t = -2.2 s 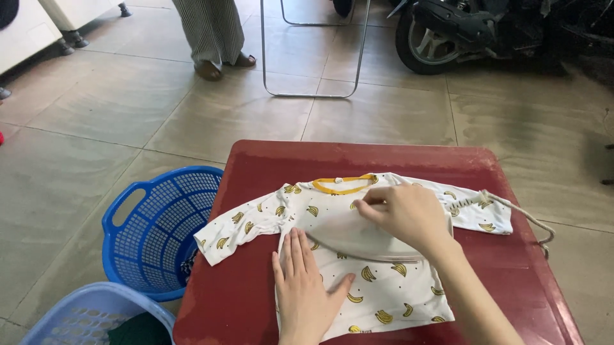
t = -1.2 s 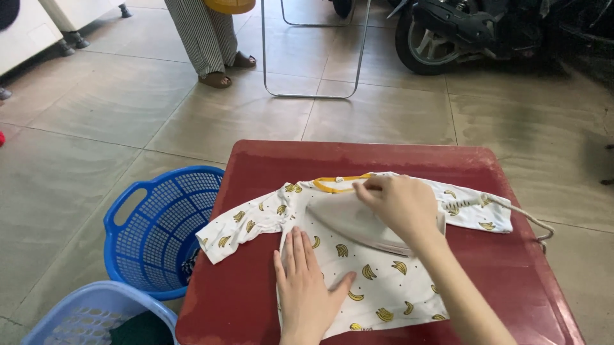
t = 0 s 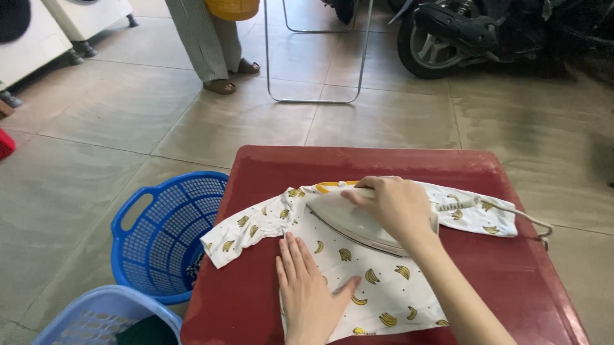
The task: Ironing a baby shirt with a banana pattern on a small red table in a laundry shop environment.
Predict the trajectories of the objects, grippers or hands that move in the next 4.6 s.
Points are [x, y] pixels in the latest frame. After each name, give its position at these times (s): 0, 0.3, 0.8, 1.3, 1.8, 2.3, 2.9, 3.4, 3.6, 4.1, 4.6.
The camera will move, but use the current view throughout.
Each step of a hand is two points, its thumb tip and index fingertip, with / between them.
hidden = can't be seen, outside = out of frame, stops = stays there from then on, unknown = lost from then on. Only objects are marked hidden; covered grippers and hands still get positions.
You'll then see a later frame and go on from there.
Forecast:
white clothes iron: [372, 220] [371, 220] [367, 223] [364, 226] [363, 220] [361, 218] [360, 216] [359, 216] [362, 224] [360, 227] [382, 222]
left hand: [361, 276]/[296, 242] [358, 276]/[295, 242] [358, 276]/[297, 243] [358, 276]/[297, 242] [360, 275]/[297, 242] [358, 276]/[297, 242] [358, 276]/[298, 243] [358, 277]/[299, 243] [359, 275]/[299, 241] [292, 250]/[262, 231] [212, 243]/[205, 243]
right hand: [343, 197]/[363, 190] [343, 209]/[361, 187] [339, 216]/[356, 192] [334, 223]/[353, 200] [333, 208]/[353, 187] [330, 205]/[351, 186] [332, 199]/[353, 184] [329, 199]/[354, 185] [333, 212]/[357, 193] [330, 216]/[356, 197] [355, 206]/[378, 190]

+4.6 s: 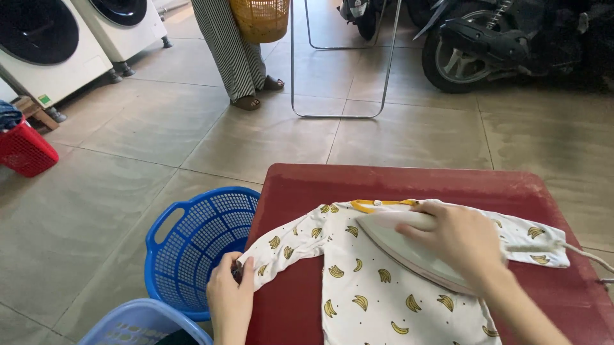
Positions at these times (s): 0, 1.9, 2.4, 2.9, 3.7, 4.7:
white clothes iron: [427, 247] hidden [556, 270] stops
banana print baby shirt: [398, 283] [401, 268] [412, 271] [408, 275] [410, 266] [407, 268]
left hand: [249, 262]/[242, 261] [250, 279]/[238, 250] [249, 289]/[222, 262] [244, 294]/[219, 264] [243, 296]/[219, 270] [253, 305]/[230, 258]

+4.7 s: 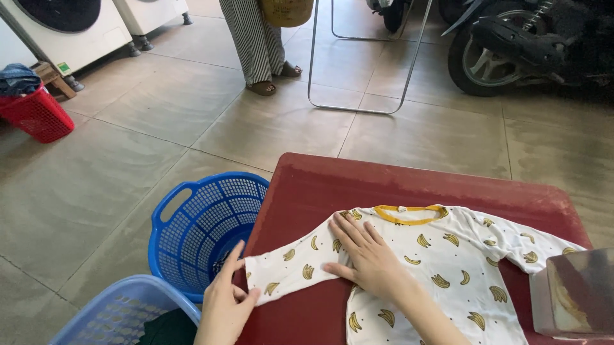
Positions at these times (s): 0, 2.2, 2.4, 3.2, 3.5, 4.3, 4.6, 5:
white clothes iron: [576, 295] hidden hidden [350, 228] [355, 227] [354, 231] [354, 230] [349, 236]
banana print baby shirt: [424, 276] [436, 279] stops
left hand: [255, 295]/[235, 245] [273, 296]/[262, 265] [274, 292]/[262, 266] [280, 297]/[259, 268] [279, 296]/[259, 267] [278, 297]/[259, 269] [275, 299]/[254, 268] [278, 299]/[263, 265]

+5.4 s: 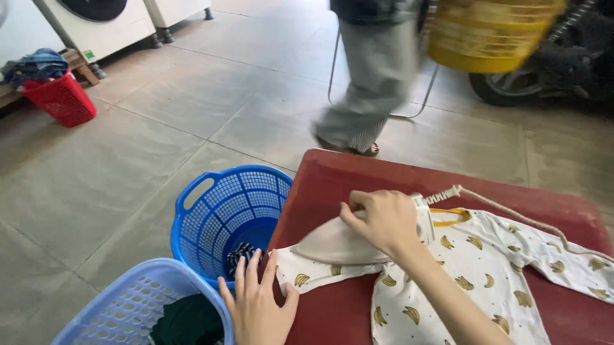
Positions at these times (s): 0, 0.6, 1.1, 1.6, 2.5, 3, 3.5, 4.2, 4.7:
white clothes iron: [363, 235] [355, 238] [357, 245] [357, 238] [361, 247] [367, 253] [371, 249] [372, 245] [370, 252]
left hand: [288, 291]/[274, 258] [287, 293]/[272, 256] [285, 293]/[270, 257] [285, 294]/[271, 256] [286, 293]/[270, 257] [289, 292]/[272, 258] [285, 293]/[274, 257] [284, 291]/[274, 255] [285, 291]/[286, 256]
right hand: [348, 207]/[358, 212] [342, 208]/[351, 214] [344, 215]/[354, 220] [347, 208]/[358, 216] [350, 218]/[360, 224] [354, 223]/[362, 223] [359, 218]/[369, 222] [359, 216]/[370, 222] [357, 222]/[368, 227]

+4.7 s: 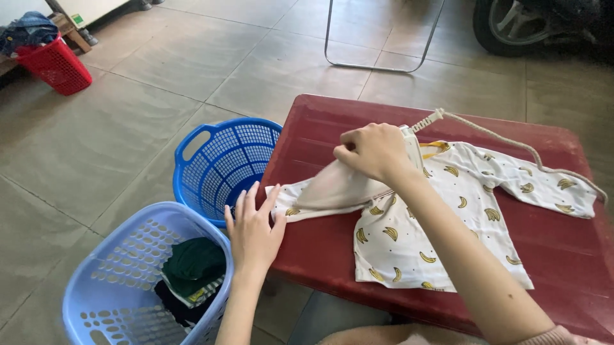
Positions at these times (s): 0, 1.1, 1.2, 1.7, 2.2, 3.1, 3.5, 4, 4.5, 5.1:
white clothes iron: [355, 177] [465, 175] [469, 178] [437, 194] [438, 202] [424, 208] [419, 218] [419, 227] [419, 225] [445, 243]
banana print baby shirt: [434, 215] [414, 204] [409, 203] [406, 201] [411, 207] stops
left hand: [278, 215]/[278, 185] [357, 206]/[351, 175] [351, 206]/[346, 171] [350, 226]/[342, 168] [350, 228]/[341, 171] [346, 232]/[347, 178] [343, 211]/[345, 179] [343, 215]/[344, 182] [345, 215]/[345, 182] [353, 203]/[383, 175]
right hand: [343, 148]/[354, 155] [486, 132]/[482, 144] [488, 137]/[484, 151] [432, 168]/[438, 177] [433, 181]/[438, 187] [416, 181]/[428, 190] [413, 195]/[427, 201] [410, 209]/[421, 214] [407, 205]/[417, 212] [432, 212]/[442, 220]

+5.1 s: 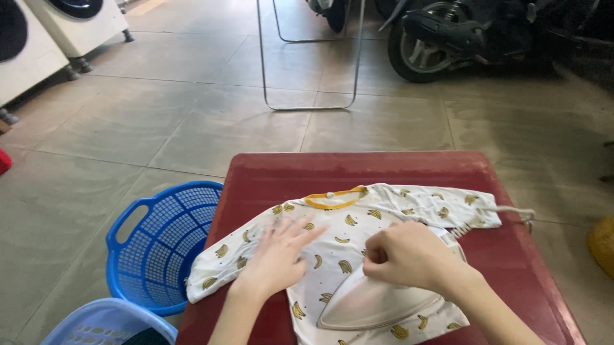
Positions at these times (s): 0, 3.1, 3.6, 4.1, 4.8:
white clothes iron: [389, 290] [346, 227] [346, 222] [478, 186] [494, 234]
banana print baby shirt: [360, 265] [360, 265] [356, 259] [354, 256] [312, 264]
right hand: [371, 261]/[382, 265] [321, 209]/[340, 202] [321, 199]/[341, 196] [550, 163]/[524, 176] [527, 201]/[527, 203]

